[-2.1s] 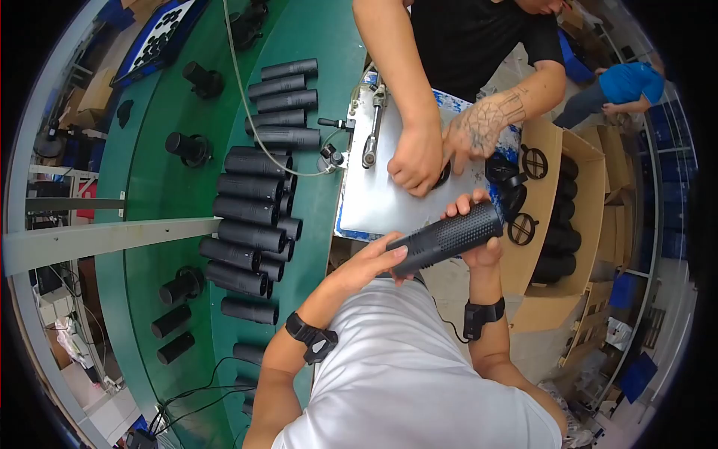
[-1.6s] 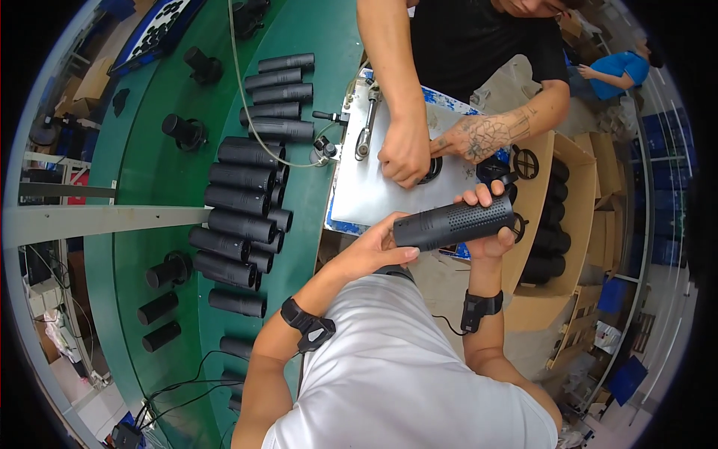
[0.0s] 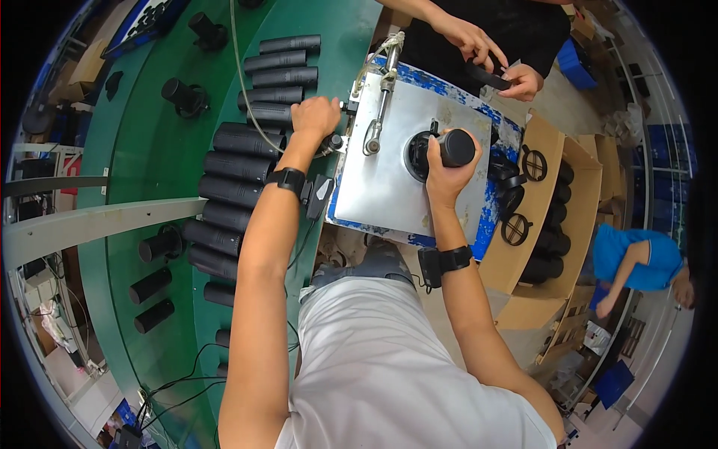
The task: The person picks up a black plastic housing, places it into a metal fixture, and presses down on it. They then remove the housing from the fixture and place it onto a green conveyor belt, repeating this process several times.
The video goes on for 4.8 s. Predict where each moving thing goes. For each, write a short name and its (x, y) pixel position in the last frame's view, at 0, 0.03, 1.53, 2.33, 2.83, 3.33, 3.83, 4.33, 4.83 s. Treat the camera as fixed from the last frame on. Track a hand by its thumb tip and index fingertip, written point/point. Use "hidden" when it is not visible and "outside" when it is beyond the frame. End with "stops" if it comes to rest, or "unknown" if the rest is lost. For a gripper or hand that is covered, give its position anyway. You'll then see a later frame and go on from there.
black plastic housing: (447, 150) (448, 150) (180, 274) stops
black plastic housing: (150, 285) (150, 285) (150, 285) (119, 324) (333, 165) (444, 200) (453, 150) (445, 152) (442, 146)
left hand: (337, 101)/(324, 99) (339, 102)/(325, 103) (142, 253)/(133, 260) (113, 308)/(108, 294) (296, 238)/(292, 197) (378, 208)/(405, 219) (368, 224)/(378, 222) (336, 105)/(330, 97) (334, 105)/(321, 105)
right hand: (431, 140)/(459, 132) (432, 140)/(460, 132) (306, 237)/(293, 209) (281, 225)/(269, 203) (319, 154)/(310, 138) (503, 213)/(495, 168) (434, 144)/(461, 132) (428, 147)/(451, 139) (423, 146)/(449, 132)

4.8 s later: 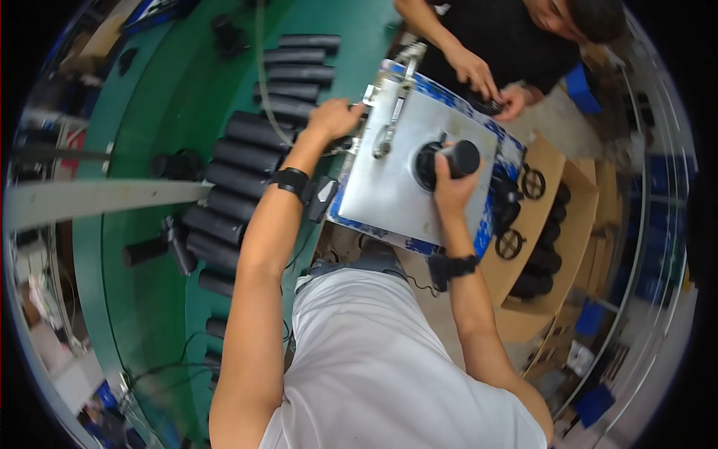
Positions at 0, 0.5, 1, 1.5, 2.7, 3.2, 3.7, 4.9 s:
black plastic housing: (454, 161) (279, 211) (157, 261) stops
black plastic housing: (146, 250) (146, 250) (146, 250) (158, 222) (488, 210) (483, 186) (460, 162) (170, 243)
left hand: (359, 107)/(345, 104) (289, 241)/(249, 213) (135, 254)/(117, 273) (127, 225)/(129, 225) (405, 230)/(411, 234) (389, 233)/(397, 235) (377, 184)/(386, 184) (179, 261)/(159, 266)
right hand: (438, 158)/(463, 148) (299, 271)/(281, 189) (362, 198)/(354, 174) (363, 212)/(355, 186) (507, 227)/(523, 196) (488, 198)/(508, 171) (439, 154)/(465, 143) (267, 260)/(247, 211)

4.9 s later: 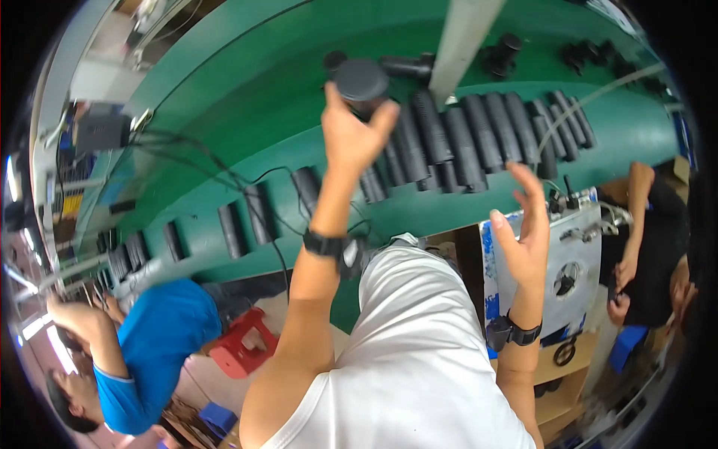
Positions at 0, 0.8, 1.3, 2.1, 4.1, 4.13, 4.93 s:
black plastic housing: (361, 88) (322, 88) stops
black plastic housing: (232, 230) (232, 230) (231, 234) (308, 181) (571, 333) (570, 335) (548, 331)
black plastic housing: (260, 213) (260, 213) (264, 206) (333, 182) stops
black plastic housing: (307, 191) (307, 191) (335, 180) (350, 170) (350, 177) stops
left hand: (396, 113)/(363, 90) (271, 184)/(233, 183) (250, 188)/(230, 205) (338, 166)/(291, 166) (519, 293)/(511, 300) (517, 292)/(509, 299) (524, 260)/(520, 266)
right hand: (496, 215)/(516, 172) (329, 204)/(323, 178) (345, 210)/(327, 176) (354, 208)/(347, 182) (580, 359)/(598, 343) (578, 362)/(596, 345) (553, 332)/(569, 330)

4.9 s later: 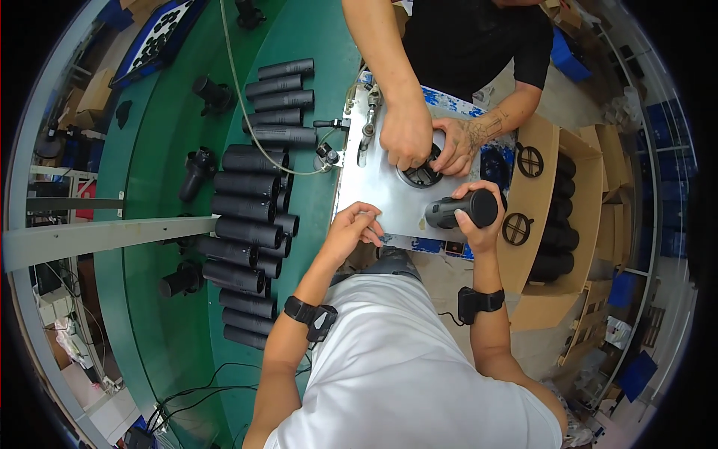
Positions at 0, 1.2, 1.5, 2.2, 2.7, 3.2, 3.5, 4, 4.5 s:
black plastic housing: (462, 211) (463, 211) (465, 214) (462, 204) (451, 200) (440, 197) (432, 195) (472, 188) (457, 225)
left hand: (371, 213)/(379, 216) (372, 213)/(379, 216) (374, 213)/(381, 216) (391, 197)/(397, 196) (390, 195)/(394, 193) (383, 195)/(385, 194) (393, 197)/(400, 194) (389, 215)/(396, 215) (385, 211)/(391, 208)
right hand: (459, 213)/(472, 187) (460, 214)/(472, 188) (462, 216)/(475, 190) (455, 166)/(456, 150) (403, 177)/(402, 161) (402, 181)/(404, 170) (434, 174)/(441, 155) (479, 191)/(495, 160) (447, 235)/(464, 207)

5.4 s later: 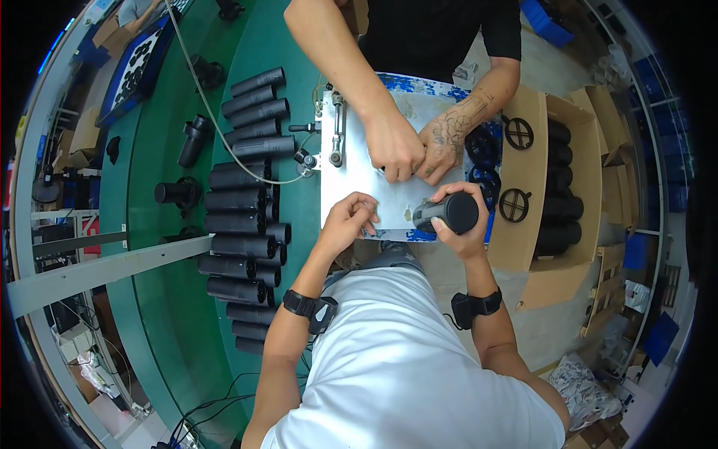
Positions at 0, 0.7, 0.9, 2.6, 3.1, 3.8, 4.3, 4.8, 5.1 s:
black plastic housing: (447, 213) (450, 213) (450, 211) (451, 210) (451, 209) (452, 206) (430, 133) (429, 141) (434, 145)
left hand: (370, 207)/(377, 206) (370, 205)/(376, 204) (369, 204)/(376, 204) (369, 204)/(375, 203) (368, 204)/(375, 204) (368, 203)/(375, 203) (368, 206)/(375, 203) (365, 205)/(373, 201) (356, 195)/(365, 191)
right hand: (435, 223)/(450, 192) (438, 221)/(451, 191) (437, 220)/(452, 191) (438, 220)/(452, 190) (437, 221)/(451, 190) (446, 213)/(458, 183) (415, 135)/(419, 108) (401, 143)/(410, 116) (398, 149)/(406, 123)

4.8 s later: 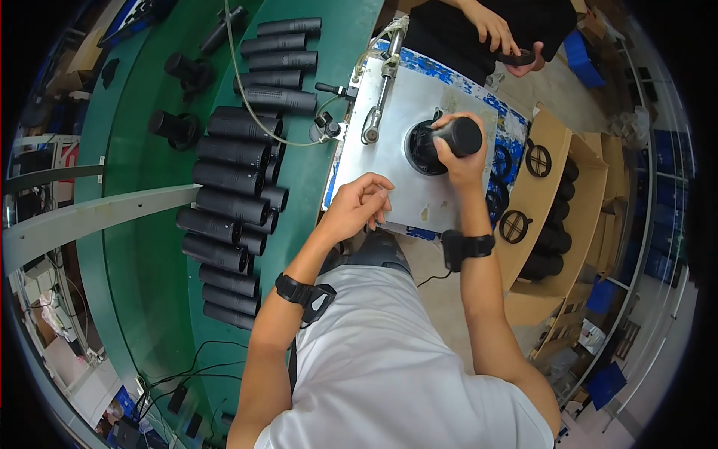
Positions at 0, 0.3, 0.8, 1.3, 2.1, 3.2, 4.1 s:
black plastic housing: (451, 139) (454, 144) (447, 139) (459, 145) (150, 244) stops
black plastic housing: (214, 254) (214, 254) (214, 254) (214, 254) (214, 254) (373, 193) (459, 228)
left hand: (385, 192)/(392, 190) (381, 180)/(390, 178) (340, 81)/(328, 91) (382, 196)/(351, 118) (143, 249)/(135, 278) (321, 216)/(359, 208) (408, 236)/(417, 259)
right hand: (442, 139)/(460, 116) (436, 144)/(453, 121) (433, 144)/(451, 122) (447, 267)/(470, 124) (350, 238)/(339, 209) (414, 148)/(392, 125) (511, 248)/(499, 200)

